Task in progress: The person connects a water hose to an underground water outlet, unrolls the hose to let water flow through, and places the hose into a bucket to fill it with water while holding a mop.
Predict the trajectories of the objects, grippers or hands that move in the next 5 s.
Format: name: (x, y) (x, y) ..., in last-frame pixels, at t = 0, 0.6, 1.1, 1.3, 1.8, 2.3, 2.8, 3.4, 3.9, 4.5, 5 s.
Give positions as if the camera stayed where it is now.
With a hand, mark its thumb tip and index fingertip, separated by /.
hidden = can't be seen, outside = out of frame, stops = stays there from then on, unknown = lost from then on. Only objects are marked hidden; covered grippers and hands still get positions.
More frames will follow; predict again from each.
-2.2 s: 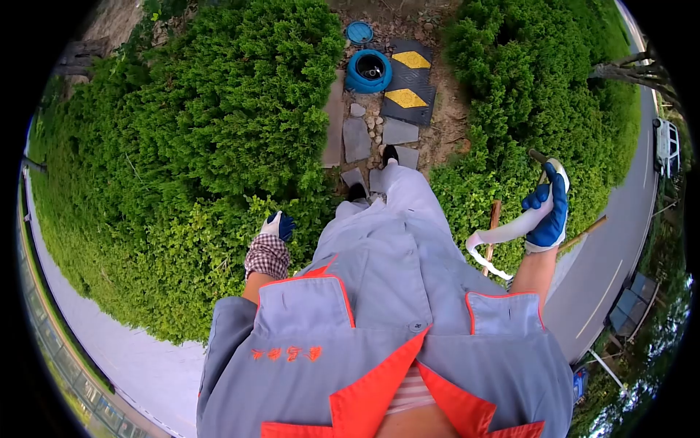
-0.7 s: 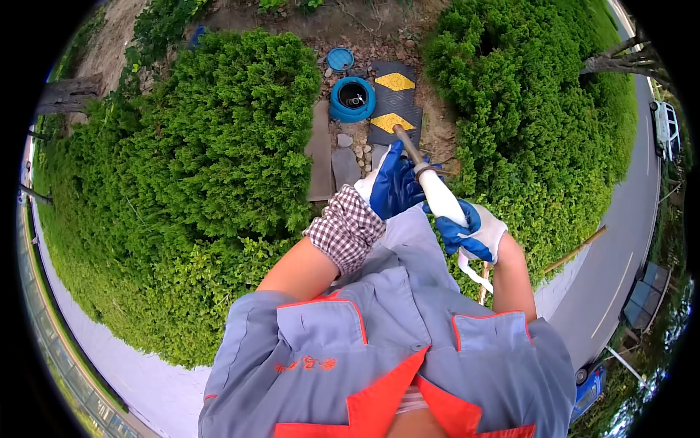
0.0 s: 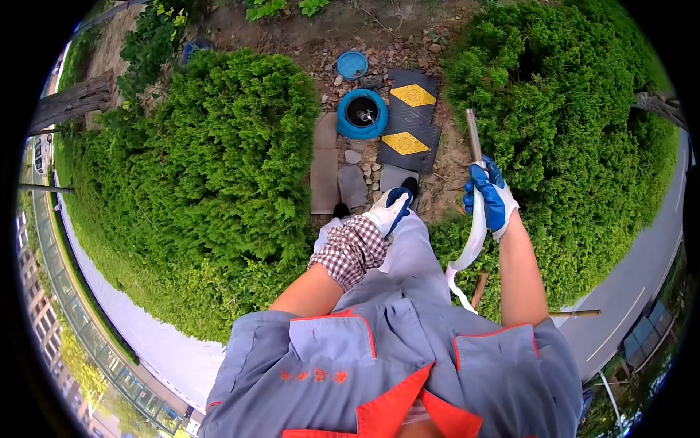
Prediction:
white water hose with metal connector: (477, 230) (437, 219) (442, 205) (444, 199) (441, 203) (433, 199) (404, 214) (376, 216) (380, 207) (417, 228) (417, 228)
left hand: (407, 195)/(405, 190) (358, 178)/(355, 182) (370, 176)/(370, 180) (369, 168)/(370, 170) (372, 141)/(380, 147) (358, 117)/(359, 117) (357, 119)/(358, 120) (365, 110)/(350, 108) (377, 114)/(367, 104) (325, 183)/(316, 178) (404, 165)/(403, 163)
right hand: (473, 168)/(475, 161) (376, 135)/(378, 136) (376, 119)/(377, 123) (375, 112)/(376, 116) (369, 115)/(370, 118) (362, 116)/(362, 119) (359, 121)/(357, 127) (363, 127)/(363, 133) (383, 131)/(387, 135) (423, 293)/(427, 297) (405, 312)/(404, 313)

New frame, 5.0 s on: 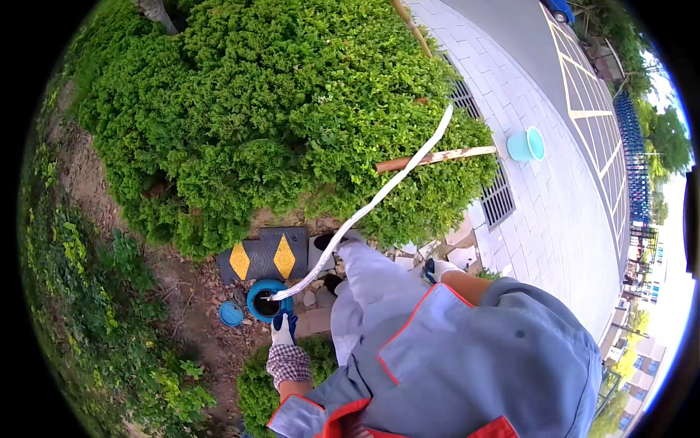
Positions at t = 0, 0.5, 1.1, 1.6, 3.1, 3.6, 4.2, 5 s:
white water hose with metal connector: (366, 209) (366, 209) (369, 158) (344, 132) (369, 209) (376, 239) (370, 281) (322, 282)
left hand: (283, 314)/(283, 311) (313, 314)/(308, 312) (444, 167)/(431, 150) (430, 145)/(424, 139) (473, 196)/(466, 189) (427, 247)/(413, 239) (419, 250)/(412, 246) (418, 268)/(414, 258)
right hand: (426, 274)/(430, 271) (448, 274)/(445, 270) (472, 295)/(470, 296) (469, 262)/(464, 262) (488, 144)/(465, 148) (483, 130)/(472, 135) (508, 150)/(495, 156) (476, 278)/(471, 275)

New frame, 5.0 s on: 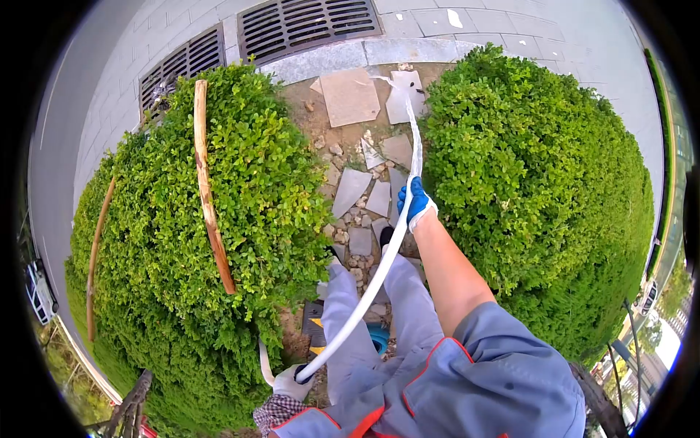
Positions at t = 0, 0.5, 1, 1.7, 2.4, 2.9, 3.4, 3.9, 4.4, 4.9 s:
white water hose with metal connector: (358, 314) (354, 285) (355, 283) (357, 264) (361, 267) (374, 287) (368, 307) (415, 232) (386, 138) (400, 104)
left hand: (314, 378)/(306, 367) (315, 352)/(304, 343) (318, 348)/(308, 339) (323, 335)/(312, 327) (324, 338)/(313, 329) (316, 364)/(306, 354) (286, 384)/(274, 371) (340, 336)/(320, 325) (331, 228)/(314, 224) (339, 181)/(321, 176)
right hand: (417, 177)/(407, 185) (412, 173)/(403, 179) (408, 173)/(403, 177) (419, 150)/(411, 155) (413, 149)/(407, 155) (443, 146)/(433, 153) (472, 135)/(459, 142) (485, 90)/(475, 97) (463, 70)/(451, 72) (473, 45)/(462, 48)

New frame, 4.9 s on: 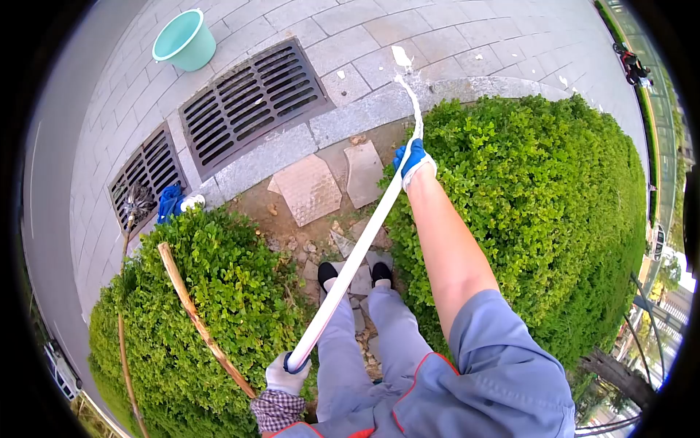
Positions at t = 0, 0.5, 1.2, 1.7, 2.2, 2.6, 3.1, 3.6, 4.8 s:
white water hose with metal connector: (345, 276) (358, 275) (408, 289) (439, 290) (448, 296) (424, 341) (343, 429) (263, 420) (66, 241)
left hand: (309, 363)/(295, 357) (317, 355)/(302, 348) (331, 377)/(315, 367) (356, 382)/(339, 371) (353, 384)/(337, 374) (314, 408)/(296, 399) outside/(250, 436) outside unknown
right hand: (421, 138)/(408, 145) (452, 140)/(440, 143) (506, 157)/(489, 162) (537, 153)/(526, 157) (532, 161)/(519, 169) (535, 182)/(513, 191) (463, 168)/(436, 195) (243, 70)/(240, 111) (116, 58)/(113, 65)

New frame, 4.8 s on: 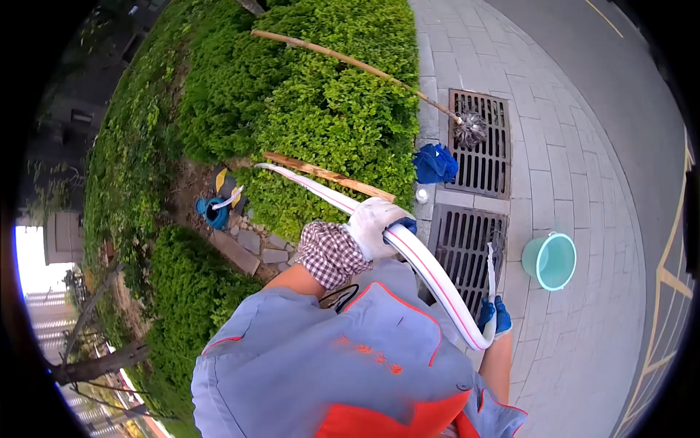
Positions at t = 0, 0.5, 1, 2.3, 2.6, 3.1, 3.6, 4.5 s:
white water hose with metal connector: (394, 232) (415, 337) (400, 375) outside outside outside outside outside
left hand: (403, 243)/(408, 222) (449, 368)/(448, 368) (400, 421)/(392, 415) outside outside outside outside outside
right hand: (499, 296)/(487, 300) (526, 266)/(519, 279) (516, 292)/(510, 300) (483, 426)/(476, 425) outside outside outside outside

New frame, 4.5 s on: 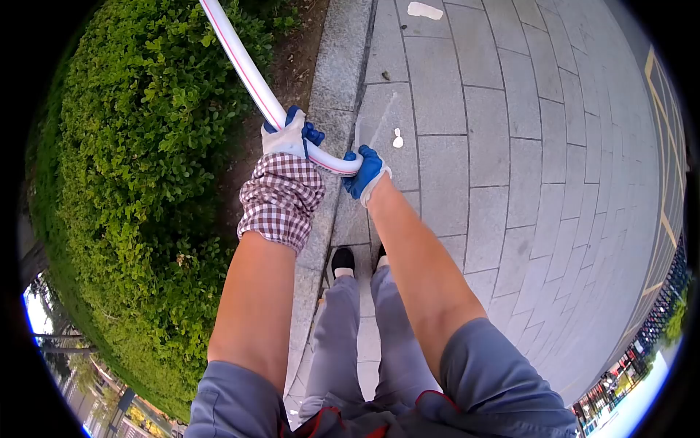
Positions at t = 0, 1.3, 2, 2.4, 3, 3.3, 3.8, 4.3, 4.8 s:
white water hose with metal connector: (281, 120) (281, 101) (285, 96) (278, 95) (279, 91) (291, 95) (299, 90) (288, 84) (281, 82)
left hand: (301, 111)/(297, 113) (311, 93)/(306, 94) (314, 86)/(309, 88) (310, 88)/(306, 90) (311, 84)/(305, 87) (319, 92)/(311, 93) (327, 96)/(318, 95) (324, 98)/(317, 97) (321, 98)/(316, 95)
right hand: (361, 147)/(355, 151) (386, 119)/(370, 131) (399, 112)/(384, 121) (394, 115)/(378, 124) (406, 112)/(383, 119) (400, 115)/(380, 121) (397, 101)/(378, 105) (380, 95)/(369, 104) (393, 88)/(376, 94)

